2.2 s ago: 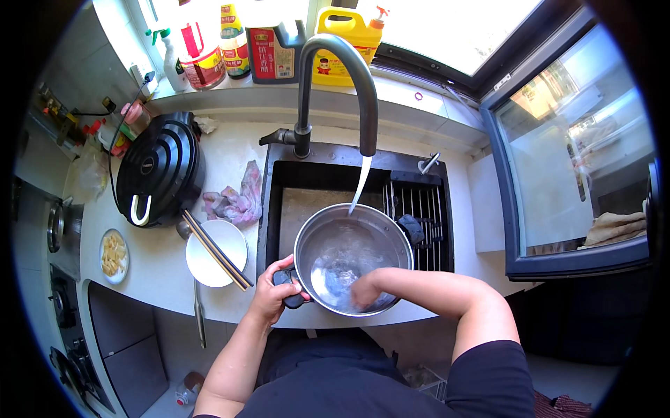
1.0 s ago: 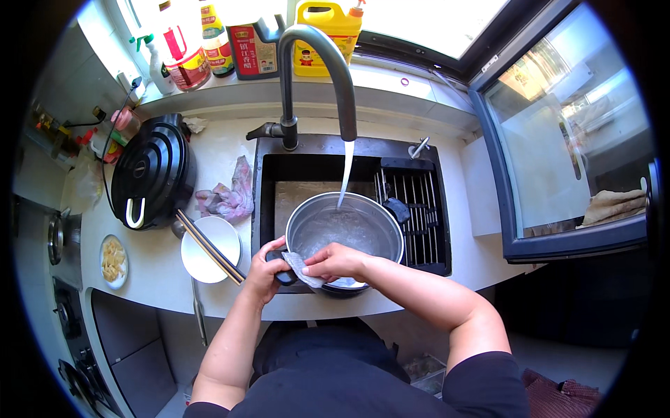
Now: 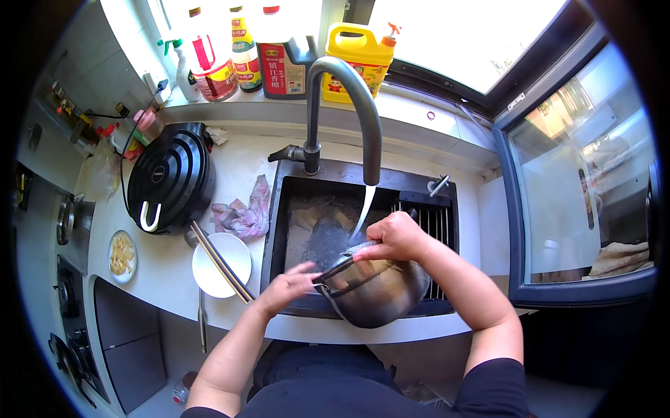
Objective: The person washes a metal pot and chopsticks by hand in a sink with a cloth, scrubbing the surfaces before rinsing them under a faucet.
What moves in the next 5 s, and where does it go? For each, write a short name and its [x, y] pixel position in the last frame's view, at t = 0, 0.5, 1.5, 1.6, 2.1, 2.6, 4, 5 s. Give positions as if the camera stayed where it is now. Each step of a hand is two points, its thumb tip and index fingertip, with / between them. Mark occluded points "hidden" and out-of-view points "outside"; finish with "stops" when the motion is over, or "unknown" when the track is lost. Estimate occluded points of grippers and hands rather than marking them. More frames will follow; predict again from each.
steel pot with black handles: [375, 284] [358, 262] [354, 267] [351, 268] [347, 243] [342, 239] [356, 249] [354, 262]
small grey dishcloth: [361, 249] [332, 208] [339, 233] [342, 217] [360, 218] [389, 248] [394, 222] [360, 287]
left hand: [308, 286]/[314, 274] [326, 286]/[333, 266] [321, 288]/[327, 270] [318, 289]/[325, 270] [320, 258]/[324, 246] [298, 246]/[304, 240] [326, 293]/[334, 268] [324, 295]/[334, 289]
right hand: [357, 260]/[384, 243] [336, 224]/[343, 212] [337, 252]/[339, 224] [348, 230]/[349, 212] [349, 236]/[350, 213] [374, 257]/[386, 241] [399, 227]/[393, 222] [361, 283]/[360, 284]

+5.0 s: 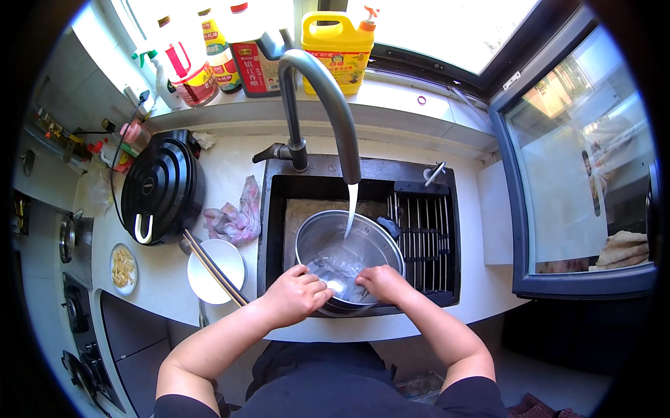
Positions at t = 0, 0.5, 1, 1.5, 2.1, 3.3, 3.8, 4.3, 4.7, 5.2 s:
small grey dishcloth: [356, 286] [329, 264] [329, 264] [338, 276] [345, 285] [334, 277] [340, 288] [346, 299] [376, 284] [411, 224]
left hand: [318, 297]/[327, 291] [304, 287]/[315, 283] [290, 269]/[281, 264] [291, 278]/[288, 268] [292, 281]/[289, 270] [293, 285]/[291, 274] [293, 290]/[290, 277] [293, 289]/[289, 276] [291, 282]/[286, 271] [288, 285]/[283, 274]
right hand: [358, 281]/[358, 282] [349, 304]/[348, 297] [343, 302]/[339, 296] [328, 319]/[329, 310] [364, 289]/[362, 288] [341, 317]/[338, 316] [371, 250]/[357, 239] [329, 330]/[346, 322] [387, 287]/[390, 282] [385, 223]/[404, 214]

